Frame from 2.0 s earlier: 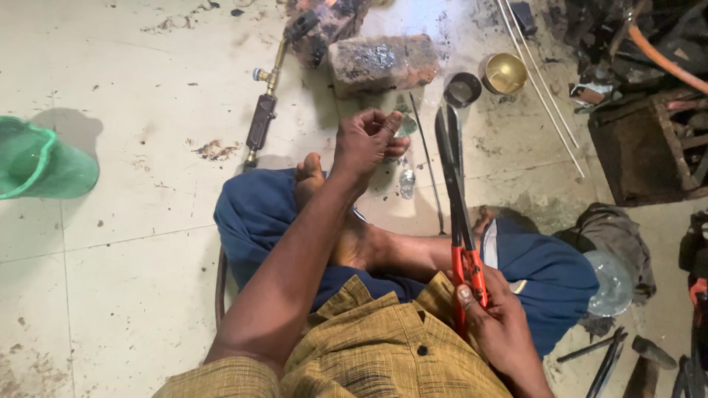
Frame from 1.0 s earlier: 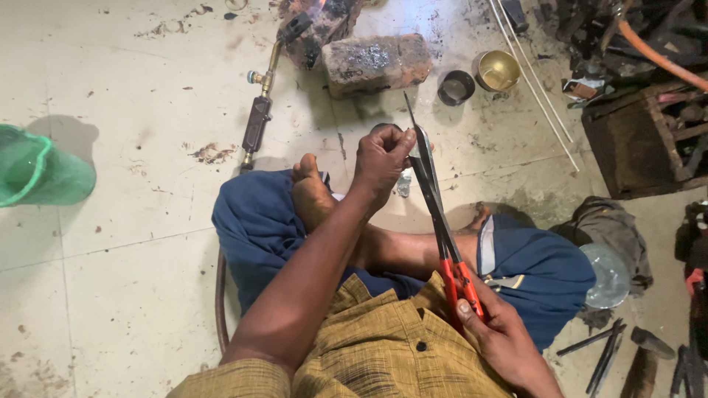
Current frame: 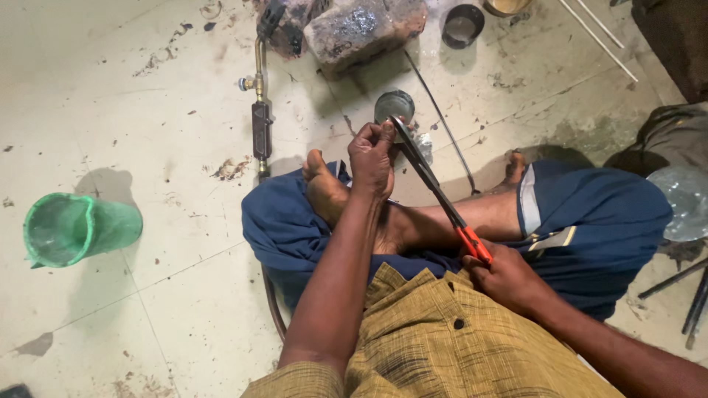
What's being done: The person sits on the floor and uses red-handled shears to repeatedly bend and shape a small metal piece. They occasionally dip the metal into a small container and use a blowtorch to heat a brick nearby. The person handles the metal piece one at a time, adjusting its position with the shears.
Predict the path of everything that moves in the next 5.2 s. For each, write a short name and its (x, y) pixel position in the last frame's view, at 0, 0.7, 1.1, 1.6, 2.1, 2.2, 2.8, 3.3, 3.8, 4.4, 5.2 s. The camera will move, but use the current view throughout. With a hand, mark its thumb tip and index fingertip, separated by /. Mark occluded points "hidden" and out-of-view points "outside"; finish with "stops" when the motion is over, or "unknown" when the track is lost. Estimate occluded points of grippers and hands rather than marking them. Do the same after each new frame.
red-handled metal shears: (445, 203) (473, 204) (486, 232) (472, 239) (483, 244) (507, 268) (509, 273) (501, 269) (496, 178) (465, 182) (449, 190)
small thin metal sheet piece: (393, 125) (371, 110) (406, 142) (413, 148) (399, 142) (402, 147) hidden hidden (392, 157) hidden hidden
shiny oval metal sheet piece: (423, 147) (423, 147) (423, 147) (423, 147) (423, 147) (423, 147) (423, 147) (426, 144) (411, 77) (408, 72) (405, 94)
left hand: (388, 125)/(388, 135) (381, 114)/(379, 129) (416, 135)/(413, 151) (412, 147)/(409, 159) (391, 142)/(390, 147) (397, 142)/(394, 149) (402, 142)/(404, 128) (421, 143)/(423, 136) (406, 81)/(402, 79) (415, 78)/(405, 94) (402, 95)/(398, 104)
right hand: (464, 260)/(472, 267) (531, 284)/(534, 292) (515, 309)/(515, 319) (503, 312)/(504, 306) (528, 324)/(537, 344) (552, 340)/(568, 365) (555, 345)/(564, 356) (551, 349)/(547, 334) (515, 277)/(510, 255) (497, 282)/(489, 252) (469, 262)/(467, 264)

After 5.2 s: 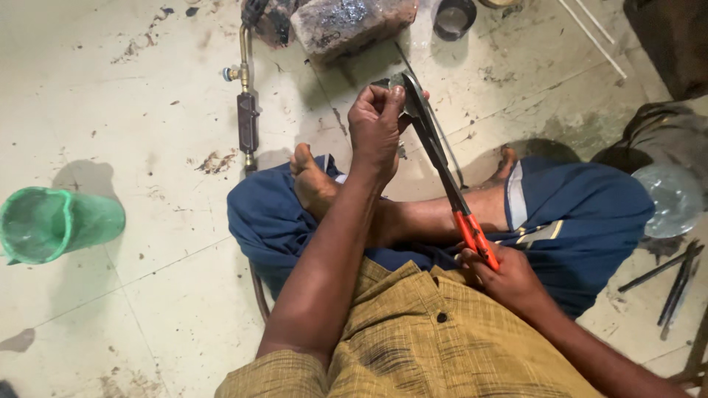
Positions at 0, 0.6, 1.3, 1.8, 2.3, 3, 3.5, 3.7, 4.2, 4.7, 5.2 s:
red-handled metal shears: (448, 182) (440, 182) (520, 195) (541, 243) (540, 222) (470, 176) (464, 183) (464, 181) (452, 186) (448, 191) (438, 185)
shiny oval metal sheet piece: (402, 91) (397, 117) (396, 140) (406, 132) (399, 117) (384, 80) (402, 74) (412, 81) (413, 83) (419, 89) (408, 104)
left hand: (399, 87)/(395, 97) (393, 103)/(392, 115) (397, 126)/(396, 137) (408, 127)/(403, 135) (395, 119)/(392, 111) (398, 70)/(398, 67) (422, 76)/(416, 88) (427, 79)/(417, 93) (414, 87)/(409, 102) (409, 91)/(408, 100) (403, 106)/(396, 117)
right hand: (467, 257)/(465, 257) (454, 258)/(456, 261) (534, 266)/(525, 265) (547, 319)/(564, 335) (543, 296)/(549, 296) (483, 265)/(478, 234) (482, 273)/(477, 242) (477, 266)/(470, 242) (461, 254)/(459, 245) (466, 259)/(464, 250) (447, 252)/(453, 249)

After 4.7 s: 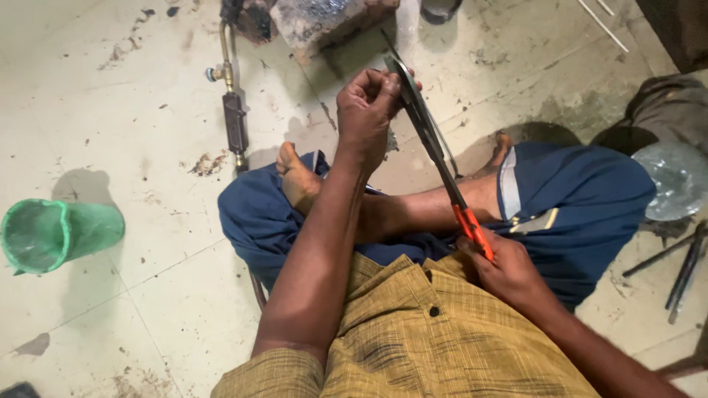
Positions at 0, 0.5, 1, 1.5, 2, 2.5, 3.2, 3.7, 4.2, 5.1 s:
red-handled metal shears: (445, 175) (434, 169) (490, 172) (567, 231) (560, 218) (465, 168) (438, 178) (438, 177) (431, 175) (441, 175)
shiny oval metal sheet piece: (394, 71) (389, 87) (376, 121) (381, 122) (371, 112) (358, 73) (360, 86) (366, 85) (367, 91) (375, 90)
left hand: (395, 73)/(394, 83) (391, 90)/(385, 101) (376, 118)/(371, 125) (377, 115)/(368, 122) (369, 106)/(350, 95) (342, 81)/(338, 92) (342, 90)/(339, 92) (351, 91)/(347, 95) (353, 94)/(350, 98) (364, 93)/(359, 98)
right hand: (464, 243)/(463, 234) (446, 237)/(452, 233) (497, 235)/(496, 244) (574, 286)/(574, 303) (558, 291)/(565, 305) (482, 240)/(471, 235) (466, 250)/(452, 233) (464, 247)/(453, 230) (447, 239)/(446, 233) (455, 238)/(448, 241)

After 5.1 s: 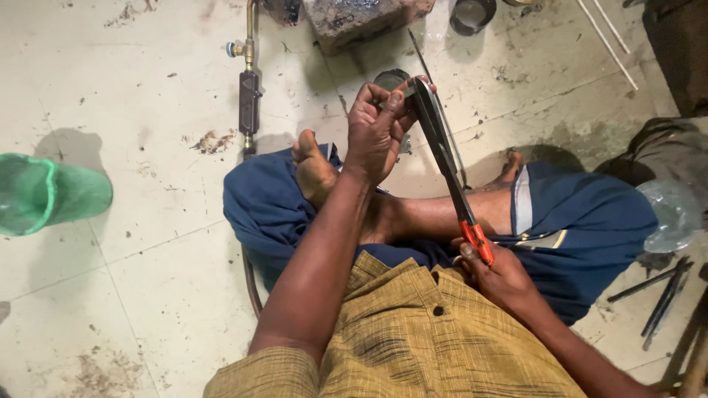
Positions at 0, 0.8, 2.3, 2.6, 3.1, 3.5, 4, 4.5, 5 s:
left hand: (396, 94)/(390, 98) (395, 99)/(387, 103) (396, 104)/(388, 108) (396, 104)/(389, 107) (398, 103)/(393, 107) (398, 102)/(390, 106) (398, 103)/(393, 107) (396, 105)/(389, 111) (403, 107)/(397, 111)
right hand: (462, 250)/(454, 251) (475, 260)/(480, 253) (463, 255)/(464, 251) (463, 257)/(468, 246) (479, 263)/(476, 246) (460, 254)/(460, 243) (484, 268)/(491, 258) (477, 264)/(482, 258) (463, 257)/(463, 250)

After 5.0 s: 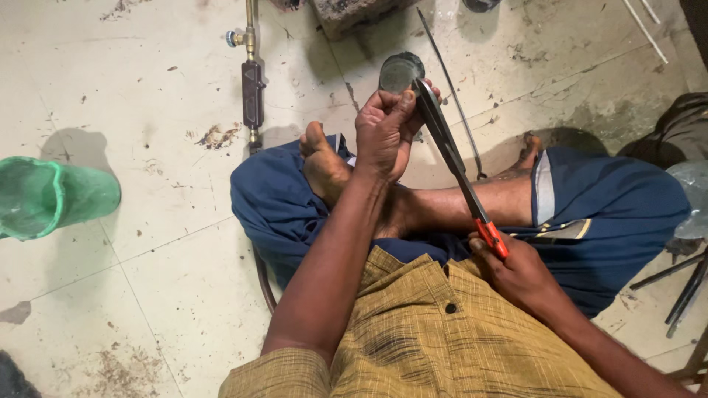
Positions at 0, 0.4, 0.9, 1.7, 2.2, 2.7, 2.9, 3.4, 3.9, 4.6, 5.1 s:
right hand: (475, 248)/(475, 241) (464, 240)/(472, 236) (500, 260)/(495, 245) (464, 244)/(474, 239) (499, 266)/(500, 254) (487, 256)/(483, 243) (483, 253)/(478, 238) (495, 262)/(504, 254) (492, 259)/(494, 226) (486, 253)/(477, 241) (483, 250)/(479, 243)

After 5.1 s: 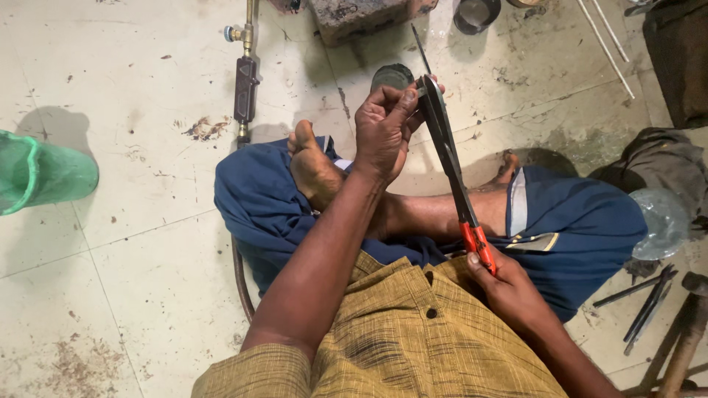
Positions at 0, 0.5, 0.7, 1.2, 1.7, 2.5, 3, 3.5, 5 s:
right hand: (468, 258)/(464, 251) (455, 249)/(457, 239) (467, 257)/(473, 249) (478, 258)/(482, 255) (466, 256)/(463, 237) (472, 262)/(477, 252) (461, 248)/(458, 249) (467, 261)/(475, 245) (474, 263)/(475, 248)

